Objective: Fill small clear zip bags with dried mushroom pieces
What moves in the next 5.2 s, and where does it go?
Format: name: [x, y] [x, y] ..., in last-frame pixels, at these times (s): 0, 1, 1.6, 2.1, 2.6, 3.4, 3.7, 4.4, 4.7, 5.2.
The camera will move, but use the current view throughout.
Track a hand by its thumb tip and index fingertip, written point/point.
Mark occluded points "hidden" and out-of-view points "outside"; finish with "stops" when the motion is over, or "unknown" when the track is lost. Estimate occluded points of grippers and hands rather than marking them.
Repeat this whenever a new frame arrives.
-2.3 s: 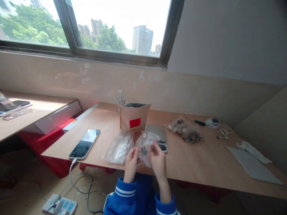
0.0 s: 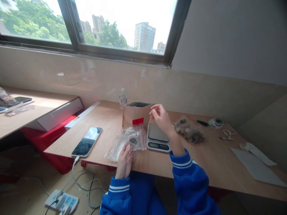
clear zip bag with red seal: [134, 139] [133, 138] [133, 137] [150, 142] [146, 154] [128, 147] stops
clear zip bag with red seal: [194, 134] [194, 134] [194, 134] [194, 134] [194, 134] [195, 132] [202, 150] [154, 153] [156, 151] [157, 152]
dark and tan dried mushroom piece: [133, 141] [146, 109] hidden hidden hidden hidden hidden hidden hidden hidden
left hand: [131, 145]/[130, 140] [127, 145]/[126, 142] [128, 144]/[126, 142] [135, 148]/[135, 144] [139, 145]/[137, 147] [128, 145]/[127, 137] [134, 141]/[134, 135] [153, 145]/[150, 150] [152, 147]/[149, 154] [155, 150]/[153, 158]
right hand: [152, 110]/[149, 109] [147, 110]/[147, 109] [146, 110]/[142, 108] [159, 128]/[155, 130] [151, 139]/[146, 139] [199, 138]/[198, 135] [215, 151]/[212, 146] [153, 154]/[151, 152] [153, 154]/[152, 154] [156, 156]/[154, 160]

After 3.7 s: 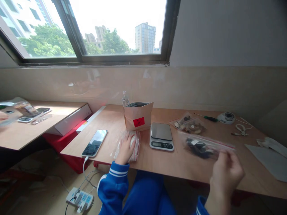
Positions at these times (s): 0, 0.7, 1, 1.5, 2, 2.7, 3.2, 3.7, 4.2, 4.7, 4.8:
clear zip bag with red seal: [204, 148] [152, 152] [154, 150] [156, 151] [153, 151] [158, 149] [160, 140] [140, 145] [133, 145] [135, 145] [135, 144]
left hand: [136, 141]/[136, 136] [152, 144]/[151, 149] [151, 146]/[150, 153] [155, 149]/[154, 157] [154, 149]/[153, 158] [155, 151]/[156, 161] [144, 145]/[153, 145] [134, 144]/[134, 137] [128, 145]/[130, 137] [134, 144]/[133, 136] [132, 143]/[132, 137]
right hand: [219, 148]/[216, 143] [153, 152]/[152, 151] [153, 153]/[152, 153] [156, 155]/[154, 159] [156, 159]/[152, 160] [169, 148]/[169, 151] [173, 137]/[170, 140] [150, 137]/[146, 135] [135, 140]/[135, 141] [134, 144]/[132, 142] [135, 142]/[134, 140]

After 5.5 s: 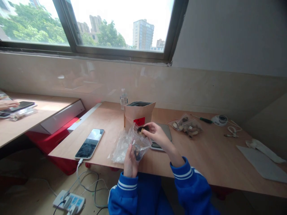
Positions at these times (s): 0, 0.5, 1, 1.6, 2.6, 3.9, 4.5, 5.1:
clear zip bag with red seal: [139, 143] [136, 142] [136, 142] [137, 138] [139, 139] [137, 139] stops
bunch of dark dried mushroom pieces: [143, 130] [142, 100] [141, 103] hidden hidden hidden hidden hidden
bunch of brown dried mushroom pieces: hidden hidden hidden hidden [146, 134] [141, 107] [142, 102] hidden
left hand: [131, 144]/[135, 139] [131, 145]/[131, 138] [130, 144]/[130, 137] [138, 148]/[131, 135] [138, 146]/[135, 137] [135, 145]/[132, 137] [135, 146]/[131, 137] [132, 146]/[129, 137]
right hand: [142, 130]/[144, 126] [140, 100]/[138, 97] [139, 104]/[136, 100] [143, 135]/[138, 135] [146, 132]/[144, 129] [138, 106]/[138, 107] [142, 100]/[143, 98] [143, 107]/[138, 104]

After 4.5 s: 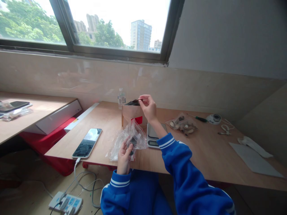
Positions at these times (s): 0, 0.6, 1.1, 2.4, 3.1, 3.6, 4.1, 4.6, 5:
clear zip bag with red seal: [134, 137] [133, 137] [140, 140] [127, 143] [125, 142] [126, 142] [131, 142] [137, 159] [137, 153]
dark dried mushroom piece: [132, 142] [131, 142] [138, 144] [147, 129] [132, 105] [135, 101] hidden hidden hidden
left hand: [132, 144]/[129, 136] [130, 144]/[127, 136] [136, 148]/[133, 136] [124, 145]/[122, 142] [121, 150]/[117, 142] [122, 150]/[119, 142] [129, 150]/[125, 139] [126, 144]/[130, 146] [123, 143]/[127, 145]
right hand: [139, 100]/[140, 98] [140, 106]/[135, 103] [142, 141]/[141, 138] [147, 128]/[148, 126] [131, 99]/[130, 104] [137, 97]/[136, 100] [139, 130]/[142, 124] [139, 153]/[140, 156] [141, 151]/[138, 154]

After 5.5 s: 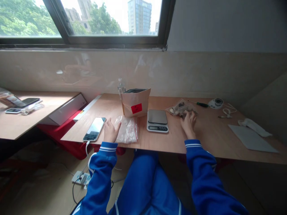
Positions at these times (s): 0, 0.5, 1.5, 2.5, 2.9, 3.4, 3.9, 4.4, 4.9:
clear zip bag with red seal: [185, 110] [194, 110] [146, 122] [165, 125] [157, 131] [140, 127] [133, 128] [136, 127] [133, 125]
bunch of pale and brown mushroom pieces: hidden hidden hidden hidden hidden hidden [139, 127] [142, 118] [142, 87]
left hand: [122, 122]/[114, 118] [131, 130]/[128, 123] [144, 126]/[145, 131] [150, 131]/[149, 137] unknown
right hand: [182, 118]/[184, 112] [193, 117]/[195, 113] [147, 132]/[146, 130] [178, 126]/[178, 128] [168, 125]/[168, 126] [143, 130]/[139, 124] [133, 130]/[135, 130] [141, 115]/[141, 115] [141, 84]/[142, 85]

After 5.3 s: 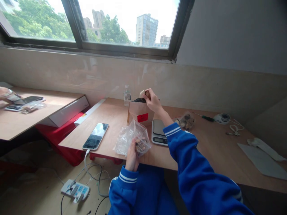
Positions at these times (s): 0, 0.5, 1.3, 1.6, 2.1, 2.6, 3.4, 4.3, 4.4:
tan dried mushroom slice: hidden hidden hidden [148, 133] [146, 128] [152, 111] hidden hidden hidden
small tan dried mushroom piece: hidden hidden hidden hidden hidden hidden hidden [147, 132] [148, 122]
left hand: [134, 138]/[140, 136] [131, 137]/[138, 135] [143, 146]/[139, 132] [146, 146]/[142, 134] [142, 144]/[143, 137] [140, 143]/[140, 139] [138, 143]/[138, 139] [138, 142]/[142, 139] [136, 141]/[139, 138]
right hand: [143, 95]/[144, 95] [141, 99]/[140, 98] [145, 134]/[145, 134] [144, 139]/[144, 137] [146, 131]/[148, 127] [152, 113]/[154, 110] [146, 119]/[142, 120] [146, 132]/[145, 133] [149, 118]/[147, 119]

